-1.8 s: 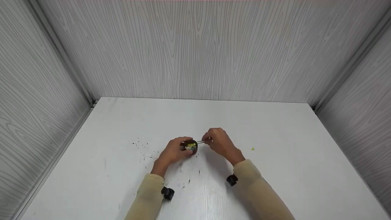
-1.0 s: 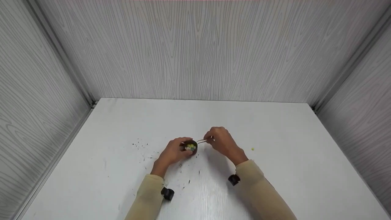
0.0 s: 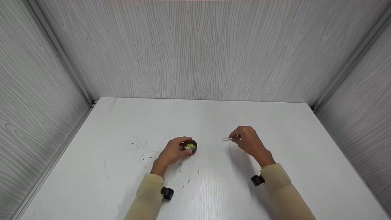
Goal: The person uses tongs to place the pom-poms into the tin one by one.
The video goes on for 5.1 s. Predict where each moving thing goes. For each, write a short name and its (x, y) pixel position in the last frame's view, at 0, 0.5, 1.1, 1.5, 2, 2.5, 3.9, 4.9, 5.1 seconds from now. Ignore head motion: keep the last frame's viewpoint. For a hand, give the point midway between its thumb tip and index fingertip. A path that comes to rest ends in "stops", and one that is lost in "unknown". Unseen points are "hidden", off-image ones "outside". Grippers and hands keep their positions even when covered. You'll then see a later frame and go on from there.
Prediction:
metal tweezers: (231, 138) (241, 140) (254, 140) (259, 141) (262, 144) (262, 145) (262, 146) (258, 144) (255, 143)
right hand: (228, 136) (239, 137) (250, 138) (256, 139) (260, 142) (260, 143) (260, 143) (258, 142) (254, 141)

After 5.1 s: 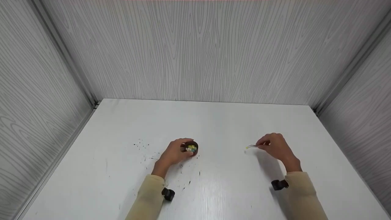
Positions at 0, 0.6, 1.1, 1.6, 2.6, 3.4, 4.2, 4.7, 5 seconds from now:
metal tweezers: (257, 145) (240, 141) (222, 141) (211, 142) (203, 144) (219, 137) (254, 137) (262, 139) (269, 139)
small yellow pom-pom: (246, 149) (230, 144) (212, 144) (202, 145) (193, 147) hidden hidden hidden hidden
right hand: (255, 143) (237, 139) (219, 139) (209, 139) (199, 140) (216, 135) (251, 135) (260, 137) (267, 138)

